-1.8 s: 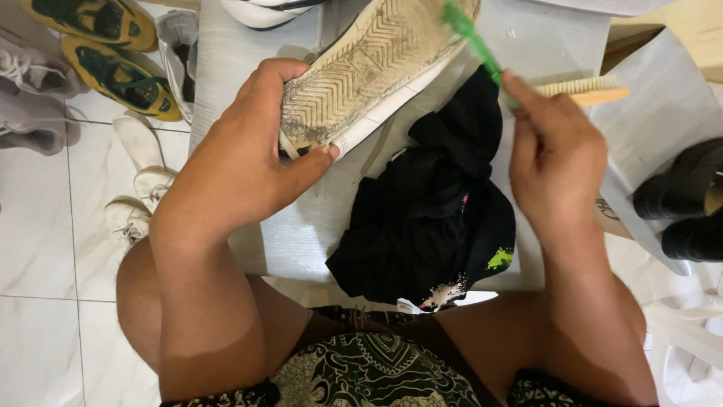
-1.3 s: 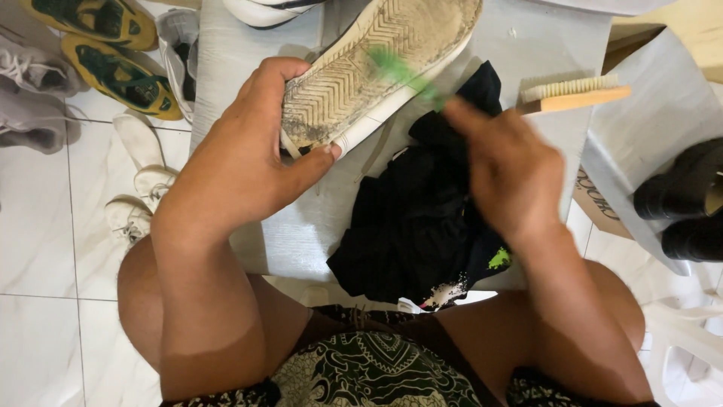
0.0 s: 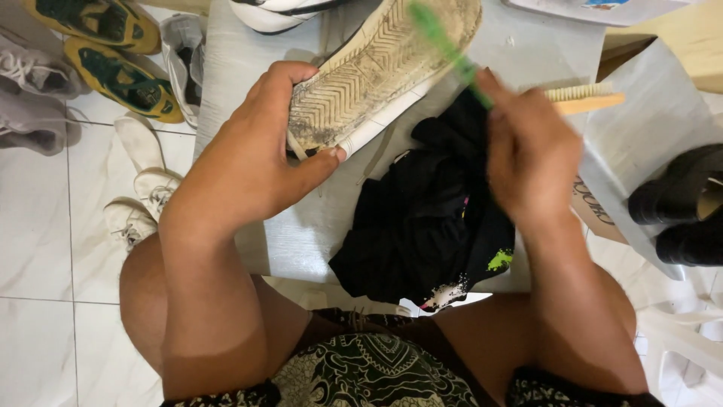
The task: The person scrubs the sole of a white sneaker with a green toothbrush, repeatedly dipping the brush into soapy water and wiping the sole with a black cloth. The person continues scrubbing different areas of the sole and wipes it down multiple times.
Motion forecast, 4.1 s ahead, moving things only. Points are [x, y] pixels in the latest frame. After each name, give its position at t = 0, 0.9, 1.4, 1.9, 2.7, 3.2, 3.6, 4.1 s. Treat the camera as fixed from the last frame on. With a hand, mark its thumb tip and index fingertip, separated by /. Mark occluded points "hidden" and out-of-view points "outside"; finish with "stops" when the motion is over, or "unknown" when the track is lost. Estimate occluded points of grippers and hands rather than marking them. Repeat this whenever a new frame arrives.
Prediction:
green toothbrush: [458, 59] [461, 64] [436, 83] [404, 115] [479, 45] [535, 44] [702, 18] outside
right hand: [505, 112]/[482, 81] [505, 119]/[490, 88] [493, 131]/[465, 102] [471, 144]/[446, 124] [521, 99]/[506, 68] [557, 92]/[552, 49] outside outside

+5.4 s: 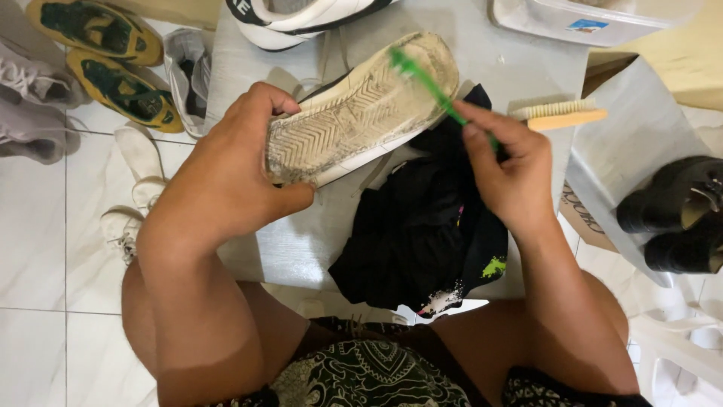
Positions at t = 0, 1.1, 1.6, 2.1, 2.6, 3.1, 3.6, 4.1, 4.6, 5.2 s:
white sneaker with dirty sole: [361, 113] [366, 134] [357, 147] [357, 156] [370, 165] [384, 173] [388, 174] [390, 169] [376, 143] [386, 114]
green toothbrush: [443, 99] [425, 119] [415, 134] [405, 152] [391, 194] [410, 189] [405, 188] [368, 180] [409, 150] outside
left hand: [304, 193]/[293, 121] [329, 210]/[301, 128] [332, 218]/[302, 126] [332, 224]/[299, 130] [338, 230]/[312, 142] [346, 237]/[320, 148] [349, 237]/[316, 152] [349, 226]/[314, 147] [339, 199]/[297, 119] [337, 169]/[302, 98]
right hand: [469, 129]/[459, 105] [446, 146]/[434, 127] [434, 149]/[426, 129] [435, 163]/[421, 146] [424, 194]/[415, 180] [446, 189]/[430, 170] [460, 188]/[428, 170] [425, 179]/[399, 166] [458, 157]/[428, 139] outside

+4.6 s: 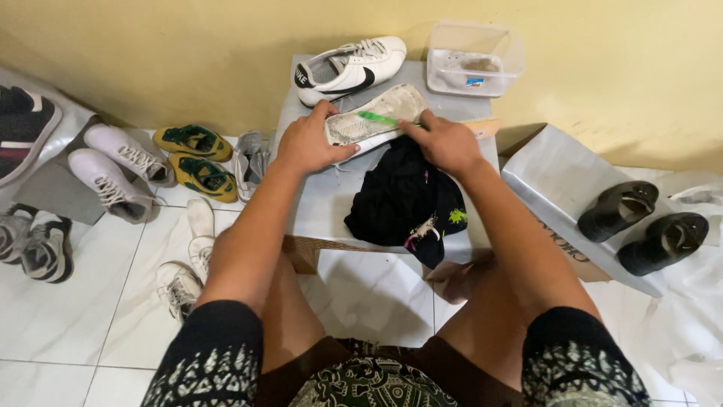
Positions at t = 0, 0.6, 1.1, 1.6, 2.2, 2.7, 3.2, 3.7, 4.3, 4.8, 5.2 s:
white sneaker with dirty sole: [373, 121] [377, 110] [378, 105] [369, 107] [354, 111] [350, 114] [371, 107] [372, 109] [352, 115] [360, 108] [362, 107]
green toothbrush: [389, 121] [509, 60] [502, 60] [503, 54] stops
black cloth: [406, 199] [406, 199] [406, 199] [402, 197] [417, 130] [414, 149] [390, 149] [377, 149] [396, 156] [406, 199] [414, 195]
left hand: [356, 151]/[335, 116] [354, 136]/[337, 109] [357, 137]/[340, 103] [346, 142]/[335, 101] [340, 145]/[333, 103] [339, 148]/[333, 106] [335, 150]/[331, 110] [332, 147]/[329, 103] [337, 154]/[332, 110] [336, 138]/[329, 105] [336, 135]/[329, 109]
right hand: [418, 135]/[400, 126] [522, 63]/[517, 64] [523, 42]/[526, 43] [402, 152]/[405, 148] [417, 42]/[418, 43] [387, 82]/[388, 75] [333, 113]/[325, 103] [309, 138]/[299, 126] [395, 96]/[396, 90] [411, 148]/[425, 159] [520, 67]/[523, 73]

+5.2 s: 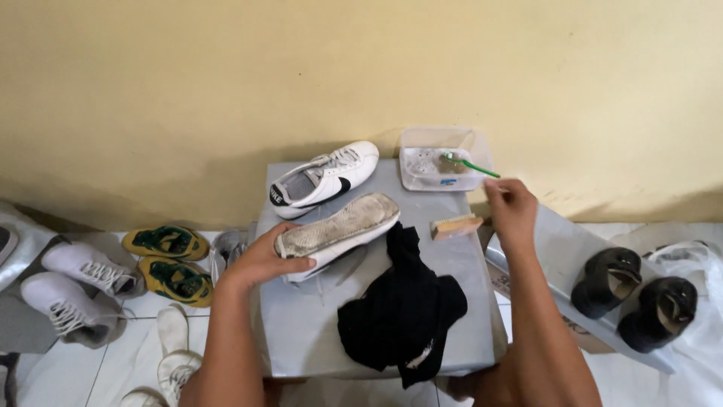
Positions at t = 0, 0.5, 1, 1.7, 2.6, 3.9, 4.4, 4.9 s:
green toothbrush: [473, 166] [473, 166] [472, 163] [477, 172] [470, 168] [386, 218] [388, 216] [380, 219]
left hand: [313, 268]/[304, 235] [315, 250]/[303, 221] [310, 250]/[298, 214] [315, 243]/[300, 214] [323, 242]/[307, 201] [324, 262]/[309, 227] stops
right hand: [488, 180]/[492, 184] [492, 180]/[508, 172] [494, 177]/[493, 168] [510, 182]/[513, 189] [498, 194]/[509, 197] [408, 226]/[408, 228] [409, 225]/[408, 224] [403, 225]/[398, 224]

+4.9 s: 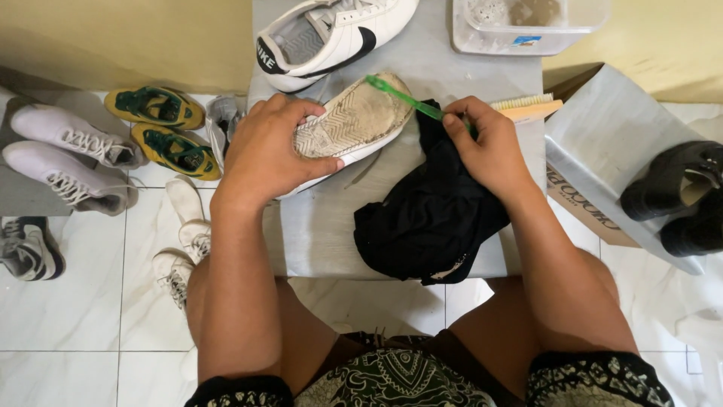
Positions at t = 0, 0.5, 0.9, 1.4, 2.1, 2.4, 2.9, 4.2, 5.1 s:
green toothbrush: [418, 105] [437, 87] [399, 112] [394, 106] [373, 124] [390, 100] [393, 109] [419, 119] [410, 122]
right hand: [451, 115]/[442, 113] [461, 127]/[458, 96] [432, 136]/[410, 116] [430, 136]/[407, 117] [415, 145]/[387, 130] [424, 131]/[403, 115] [428, 139]/[409, 121] [450, 154]/[435, 135] [435, 151]/[422, 138]

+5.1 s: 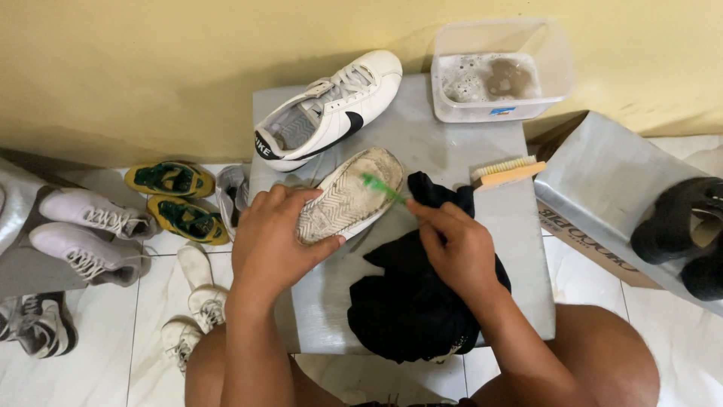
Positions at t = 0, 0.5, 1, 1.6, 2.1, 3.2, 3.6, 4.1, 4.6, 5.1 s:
green toothbrush: [399, 198] [389, 200] [383, 205] [386, 200] [386, 197] [394, 198] [396, 197] [388, 202] stops
right hand: [425, 224]/[411, 212] [416, 226]/[404, 215] [413, 227]/[396, 218] [413, 224]/[401, 211] [413, 222]/[398, 207] [408, 221]/[401, 212] [410, 218]/[401, 210] [403, 227]/[399, 217] stops

